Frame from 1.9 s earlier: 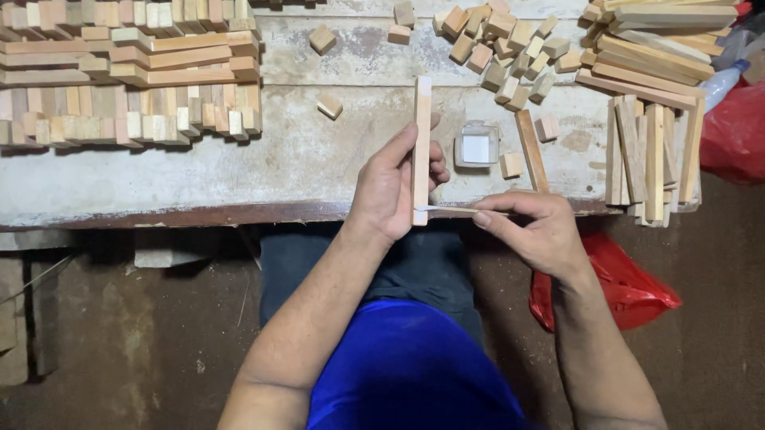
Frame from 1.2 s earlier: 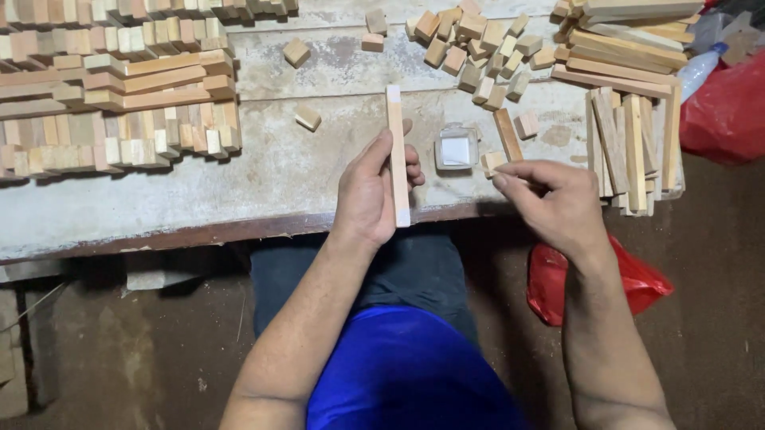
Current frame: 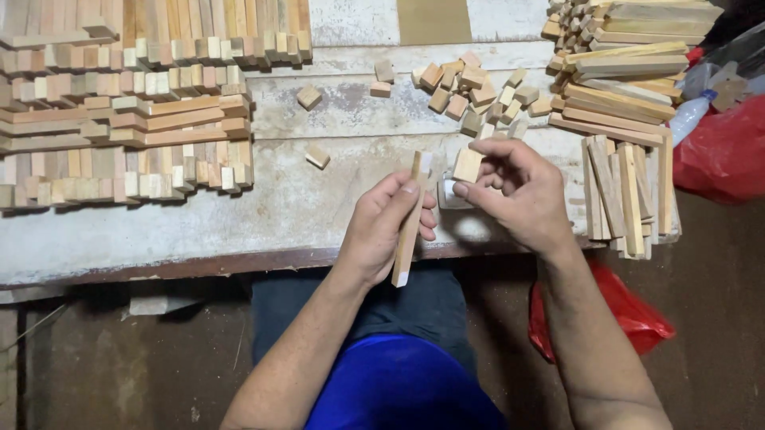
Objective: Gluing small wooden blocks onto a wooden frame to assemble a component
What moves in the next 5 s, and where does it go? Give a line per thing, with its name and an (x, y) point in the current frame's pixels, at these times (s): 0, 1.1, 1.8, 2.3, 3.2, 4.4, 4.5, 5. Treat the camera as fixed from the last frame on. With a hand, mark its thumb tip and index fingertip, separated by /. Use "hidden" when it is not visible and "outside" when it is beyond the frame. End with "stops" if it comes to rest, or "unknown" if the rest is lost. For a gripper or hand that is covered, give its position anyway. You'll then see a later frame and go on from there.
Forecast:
light peach wooden strip: (410, 220) (405, 282) (416, 281) (408, 277) (405, 266) (379, 214) (380, 215) (391, 233)
small pale wooden block: (467, 165) (450, 223) (442, 210) (419, 195) (409, 189) (432, 265) (431, 268) (405, 300)
small tan wooden block: (483, 93) (483, 93) (483, 93) (483, 93) (483, 93) (491, 90) (488, 92) (463, 161)
left hand: (415, 185)/(429, 176) (433, 227)/(445, 230) (427, 209)/(444, 229) (403, 204)/(425, 207) (398, 204)/(414, 214) (351, 173)/(386, 202) (356, 172)/(390, 201) (380, 186)/(406, 182)
right hand: (460, 191)/(476, 143) (447, 244)/(463, 193) (450, 213)/(434, 215) (414, 196)/(415, 210) (405, 189)/(407, 201) (476, 102)/(505, 90) (467, 102)/(498, 95) (466, 188)/(476, 142)

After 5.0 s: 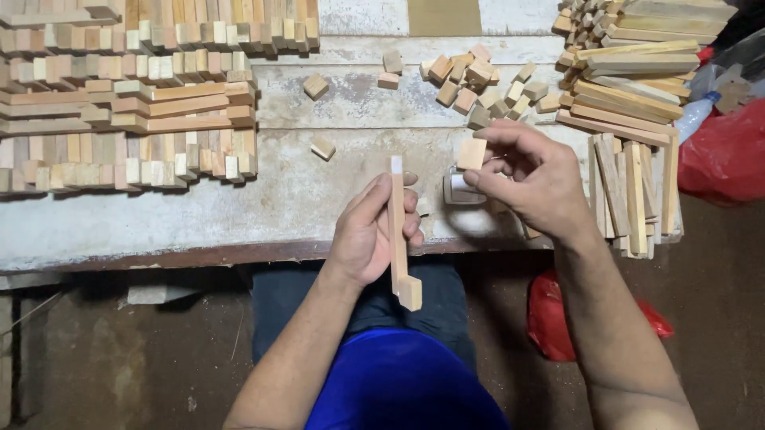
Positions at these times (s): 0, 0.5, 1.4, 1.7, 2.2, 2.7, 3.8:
light peach wooden strip: (397, 225) (412, 253) (412, 269) (413, 271) (415, 275) stops
small pale wooden block: (410, 293) (414, 323) (409, 339) (407, 341) (406, 347) (413, 347) (415, 349)
small tan wooden block: (472, 154) (439, 194) (444, 203) (444, 208) (446, 211) (446, 208) (444, 204)
left hand: (387, 178)/(413, 174) (414, 194)/(434, 202) (425, 205)/(445, 220) (427, 208)/(443, 221) (428, 216)/(443, 228) (429, 211)/(449, 223) (428, 208)/(449, 218)
right hand: (474, 181)/(486, 135) (441, 214)/(446, 167) (448, 208)/(437, 179) (445, 214)/(424, 196) (447, 223)/(423, 204) (444, 209)/(425, 208) (443, 208)/(425, 205)

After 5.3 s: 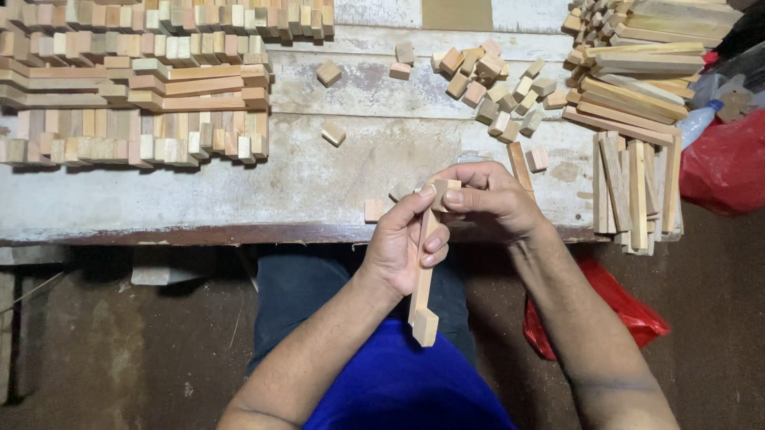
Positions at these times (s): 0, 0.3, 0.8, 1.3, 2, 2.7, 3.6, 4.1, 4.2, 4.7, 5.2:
light peach wooden strip: (424, 257) (424, 243) (422, 243) (392, 200) (165, 131) (80, 100) (67, 107) (69, 118) stops
small pale wooden block: (424, 327) (422, 312) (422, 309) (429, 248) hidden hidden hidden (122, 115) stops
small tan wooden block: (446, 193) (439, 170) (433, 169) (344, 139) (32, 125) outside outside outside outside hidden hidden
left hand: (434, 185)/(446, 193) (423, 185)/(446, 189) (421, 182)/(443, 188) (380, 178)/(390, 164) (140, 158)/(153, 146) (35, 172)/(49, 160) (42, 168)/(57, 158) (238, 127)/(240, 104) (294, 121)/(324, 122) (531, 166)/(532, 145) (563, 159)/(553, 142)
right hand: (446, 197)/(427, 190) (433, 170)/(430, 180) (428, 168)/(429, 179) (398, 191)/(402, 175) (190, 150)/(200, 134) (84, 71)/(101, 79) (64, 87)/(95, 95) (272, 116)/(278, 113) (344, 133)/(344, 125) (601, 166)/(601, 161) (610, 94)/(623, 83)

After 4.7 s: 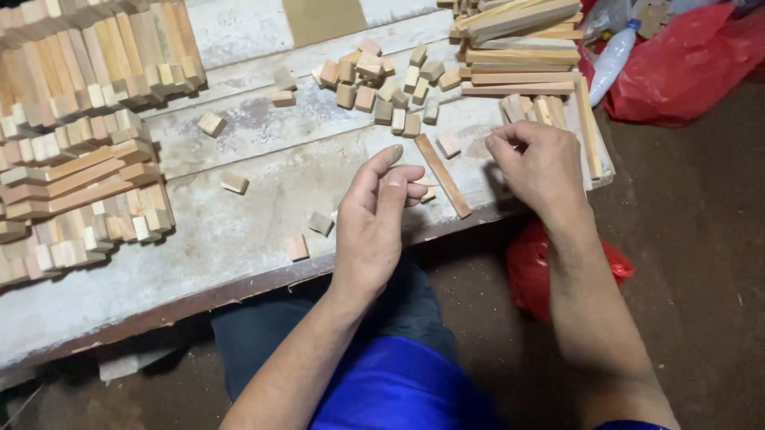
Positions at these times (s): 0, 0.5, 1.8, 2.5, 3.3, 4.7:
thin glue applicator stick: hidden hidden (407, 193) (397, 184) (372, 198) (364, 277)
grayish wooden strip: hidden hidden (337, 262) (326, 255) (331, 264) (298, 222)
left hand: (395, 175)/(399, 150) (428, 157)/(423, 137) (324, 221)/(340, 209) (315, 229)/(333, 220) (319, 226)/(344, 213) (269, 195)/(302, 174)
right hand: (493, 141)/(493, 135) (491, 62)/(498, 47) (425, 196)/(420, 179) (413, 182)/(413, 186) (401, 198)/(398, 198) (384, 282)/(377, 268)

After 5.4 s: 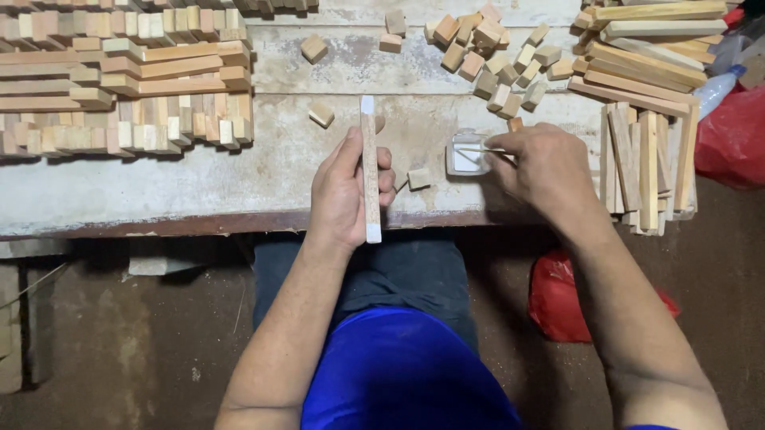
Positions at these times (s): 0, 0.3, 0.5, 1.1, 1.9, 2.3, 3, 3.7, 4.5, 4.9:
thin glue applicator stick: (488, 150) (490, 159) (493, 167) stops
grayish wooden strip: (371, 170) (346, 176) (342, 182) (367, 190) (389, 160) (394, 186) (393, 232) (395, 242) (402, 239) (397, 236)
small beige wooden block: hidden hidden hidden hidden (474, 28) (452, 116) (433, 169) (439, 180) (419, 157) (411, 154)
left hand: (357, 130)/(382, 124) (334, 137)/(356, 131) (330, 142)/(351, 135) (360, 152)/(381, 150) (386, 118)/(403, 118) (396, 137)/(415, 141) (418, 171)/(437, 178) (421, 183)/(441, 188) (402, 168)/(429, 177) (397, 168)/(418, 174)
right hand: (490, 158)/(488, 147) (443, 187)/(430, 160) (432, 203)/(417, 178) (414, 196)/(425, 174) (454, 45)/(467, 27) (471, 117)/(452, 98) (454, 162)/(422, 141) (449, 192)/(420, 169) (418, 161)/(414, 175) (413, 154)/(418, 169)

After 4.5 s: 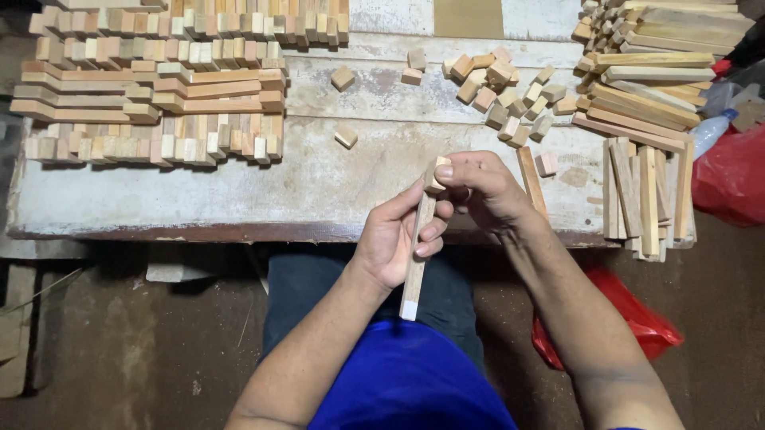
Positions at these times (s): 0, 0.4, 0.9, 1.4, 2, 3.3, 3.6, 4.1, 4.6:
grayish wooden strip: (418, 248) (414, 246) (415, 243) (400, 164) (365, 186) (412, 239) (409, 248) (412, 256) (412, 257)
small beige wooden block: (438, 173) (430, 171) (431, 170) (466, 139) (382, 246) (410, 306) (409, 313) (405, 321) (405, 324)
small orange-grained wooden block: (461, 68) (461, 68) (461, 68) (461, 68) (461, 61) (443, 181) (438, 189) (448, 199) (446, 200)
left hand: (421, 184)/(445, 192) (416, 183)/(436, 190) (418, 181)/(437, 189) (398, 174)/(401, 150) (367, 154)/(371, 139) (420, 183)/(433, 193) (428, 187)/(444, 199) (431, 198)/(451, 209) (431, 202)/(445, 212)
right hand: (437, 176)/(432, 190) (432, 171)/(436, 185) (430, 170)/(428, 178) (477, 129)/(472, 150) (449, 71)/(476, 45) (443, 196)/(454, 158) (433, 206)/(442, 167) (455, 214)/(438, 187) (447, 213)/(430, 192)

